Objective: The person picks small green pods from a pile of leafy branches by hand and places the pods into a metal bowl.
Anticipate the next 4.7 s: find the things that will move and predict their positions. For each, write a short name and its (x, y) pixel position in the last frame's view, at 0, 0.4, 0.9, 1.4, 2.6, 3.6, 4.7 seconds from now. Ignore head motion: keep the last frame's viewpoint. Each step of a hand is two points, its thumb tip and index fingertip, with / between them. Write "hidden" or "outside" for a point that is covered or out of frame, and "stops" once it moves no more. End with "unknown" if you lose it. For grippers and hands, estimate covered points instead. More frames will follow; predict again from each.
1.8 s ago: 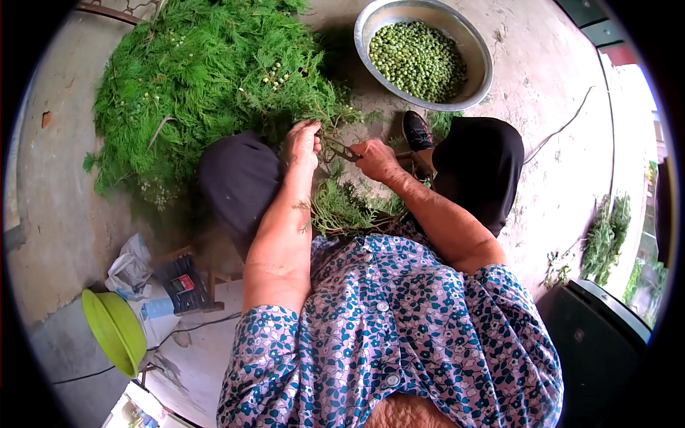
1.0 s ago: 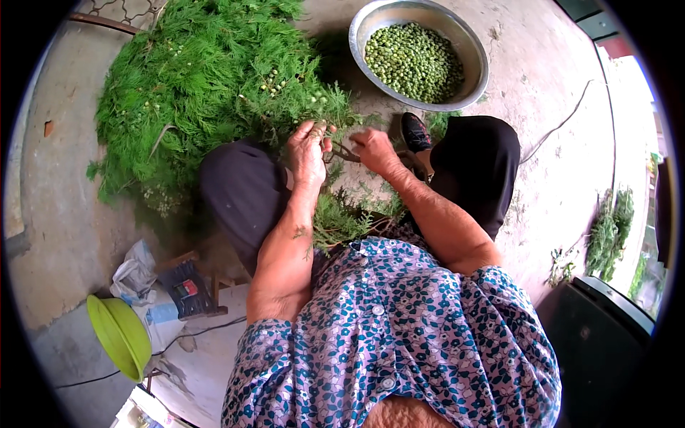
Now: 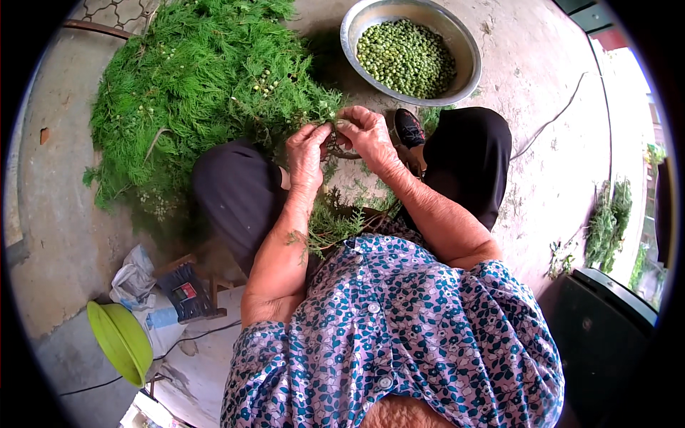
left hand: (329, 125)/(329, 129) (333, 129)/(332, 131) (327, 127)/(323, 132) (333, 129)/(329, 137) (340, 139)/(339, 135) (331, 128)/(330, 126) (325, 125)/(326, 129)
right hand: (340, 122)/(338, 118) (340, 118)/(339, 122) (339, 124)/(336, 124) (355, 115)/(353, 108) (356, 103)/(351, 99) (377, 91)/(370, 91) (344, 118)/(339, 116)

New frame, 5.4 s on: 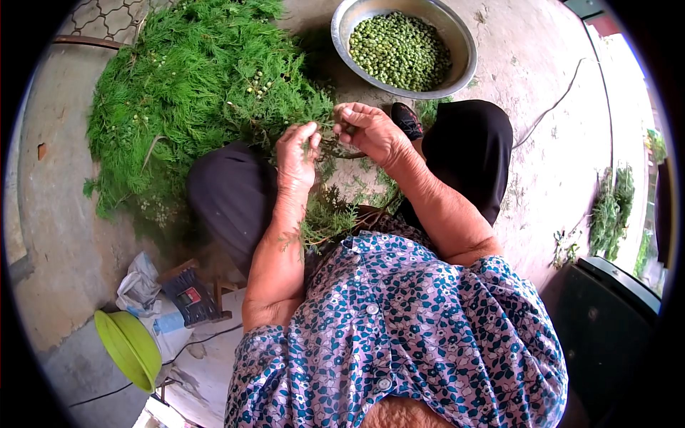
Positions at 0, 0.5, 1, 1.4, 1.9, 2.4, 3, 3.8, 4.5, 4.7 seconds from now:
leafy cypress branch with green pods: (330, 148) (333, 150) (333, 154) (340, 146) (336, 143) (340, 147) (347, 115) (345, 20) (282, 36) (268, 47)
left hand: (311, 124)/(309, 131) (279, 123)/(286, 125) (283, 110)/(287, 110) (288, 109)/(293, 108) (293, 112)/(299, 112) (335, 124)/(338, 128) (368, 127)/(368, 100) (269, 106)/(272, 90) (214, 2)/outside (177, 8)/(184, 1)
right hand: (344, 112)/(338, 113) (410, 58)/(398, 58) (345, 168)/(349, 156) (369, 162)/(381, 164) (362, 195)/(366, 182) (356, 161)/(365, 150) (363, 134)/(369, 121) (359, 45)/(374, 48) (295, 52)/(310, 47) (285, 62)/(295, 53)

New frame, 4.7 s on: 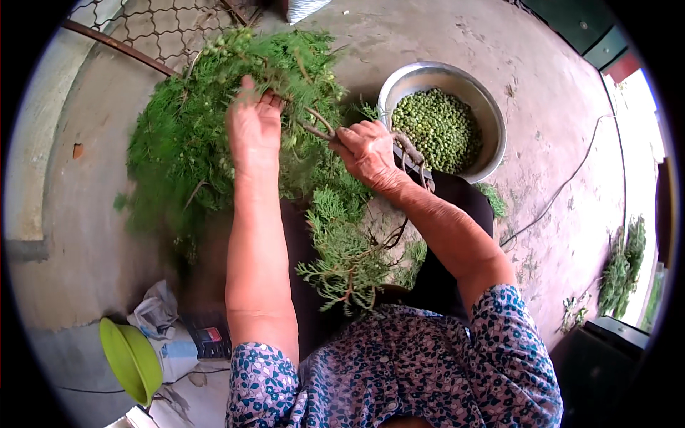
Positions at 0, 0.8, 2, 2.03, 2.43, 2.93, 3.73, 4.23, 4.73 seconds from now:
leafy cypress branch with green pods: (321, 133) (296, 136) (321, 122) (321, 124) (315, 126) (324, 127) (315, 129) (319, 131) (327, 124)
left hand: (247, 79)/(253, 72) (269, 113)/(276, 111) (317, 105)/(317, 99) (317, 107)/(317, 102) (310, 99)/(315, 103) (327, 107)/(327, 104) (314, 105)/(317, 102) (319, 108)/(326, 109) (313, 105)/(317, 101)
right hand: (333, 147)/(343, 141) (330, 120)/(327, 113) (331, 95)/(330, 100) (333, 94)/(330, 100) (331, 87)/(326, 91) (332, 92)/(332, 104) (333, 94)/(325, 95) (335, 96)/(331, 101) (374, 76)/(360, 76)

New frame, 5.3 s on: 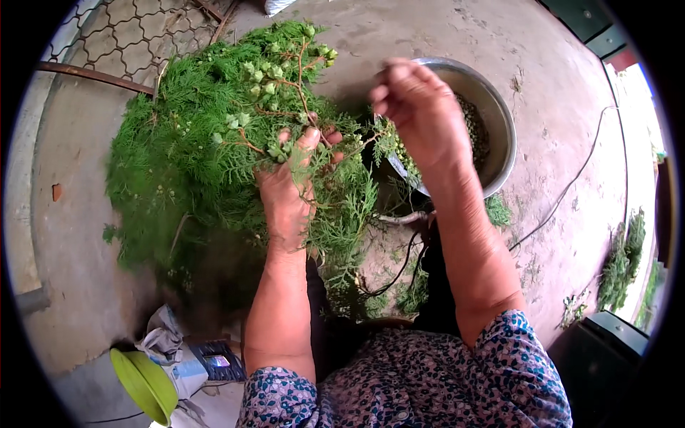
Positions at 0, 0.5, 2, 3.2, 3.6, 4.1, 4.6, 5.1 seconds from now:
leafy cypress branch with green pods: (323, 152) (333, 165) (313, 162) (331, 172) (330, 173) (330, 176) (329, 175) (340, 176)
left hand: (313, 133)/(312, 120) (333, 140)/(325, 130) (296, 129)/(299, 123) (310, 132)/(320, 160) (318, 137)/(315, 158) (320, 131)/(317, 153) (320, 133)/(321, 153) (323, 136)/(326, 160)
right hand: (396, 71)/(383, 63) (330, 123)/(331, 121) (444, 72)/(445, 47) (334, 111)/(329, 114) (338, 123)/(333, 130) (340, 117)/(334, 116) (343, 120)/(331, 119) (348, 115)/(346, 100)

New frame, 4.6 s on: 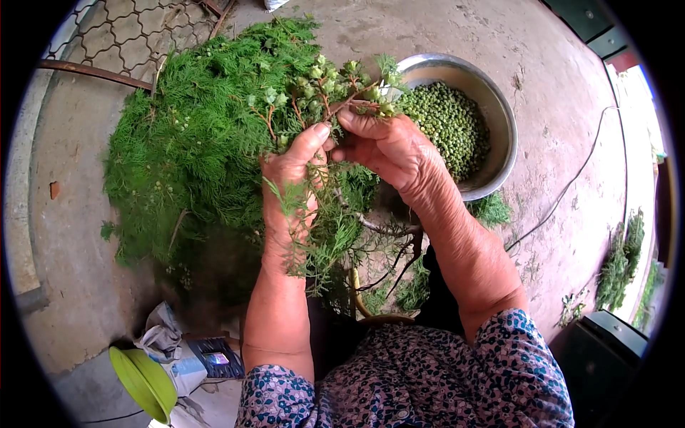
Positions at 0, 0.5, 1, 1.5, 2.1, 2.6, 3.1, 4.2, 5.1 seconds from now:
leafy cypress branch with green pods: (330, 166) (341, 167) (342, 171) (336, 171) (330, 164) (316, 166) (324, 164) (323, 162) (335, 162)
left hand: (321, 124)/(322, 144) (324, 127)/(327, 151) (326, 126)/(335, 149) (324, 127)/(337, 151) (318, 130)/(320, 152) (310, 132)/(316, 145) (321, 132)/(325, 131) (331, 129)/(330, 120) (347, 153)/(349, 136)
right hand: (344, 111)/(332, 111) (349, 106)/(347, 92) (344, 114)/(336, 96) (342, 118)/(328, 106) (346, 121)/(336, 116) (363, 93)/(352, 95) (348, 106)/(344, 114) (350, 111)/(345, 117) (346, 117)/(335, 106)

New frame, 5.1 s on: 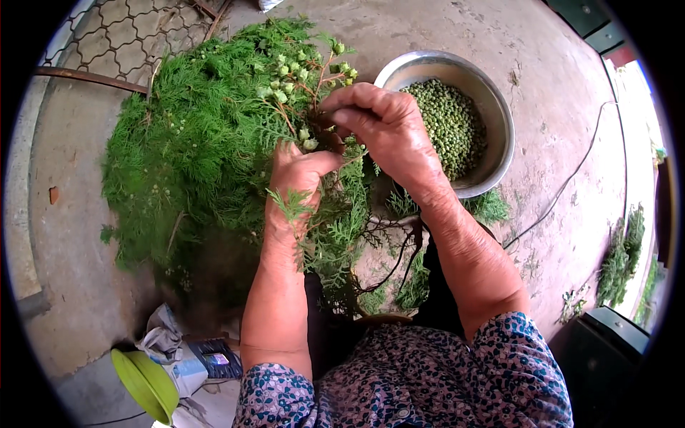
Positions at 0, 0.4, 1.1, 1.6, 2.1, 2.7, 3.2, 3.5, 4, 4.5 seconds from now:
leafy cypress branch with green pods: (327, 163) (330, 168) (336, 172) (338, 178) (336, 180) (333, 180) (326, 177) (326, 178) (325, 172) (310, 165)
left hand: (339, 153)/(341, 137) (336, 167)/(342, 159) (348, 168)/(343, 165) (353, 146)/(356, 150) (349, 160)/(346, 165) (351, 156)/(349, 153) (338, 146)/(347, 135) (341, 156)/(346, 140) (340, 153)/(345, 143) (320, 127)/(319, 122)
right hand: (337, 117)/(326, 107) (326, 137)/(309, 124) (324, 135)/(317, 127) (325, 127)/(323, 132) (319, 138)/(322, 139) (313, 116)/(321, 139) (313, 160)/(311, 137) (322, 156)/(317, 143) (338, 105)/(334, 114) (338, 132)/(333, 131)

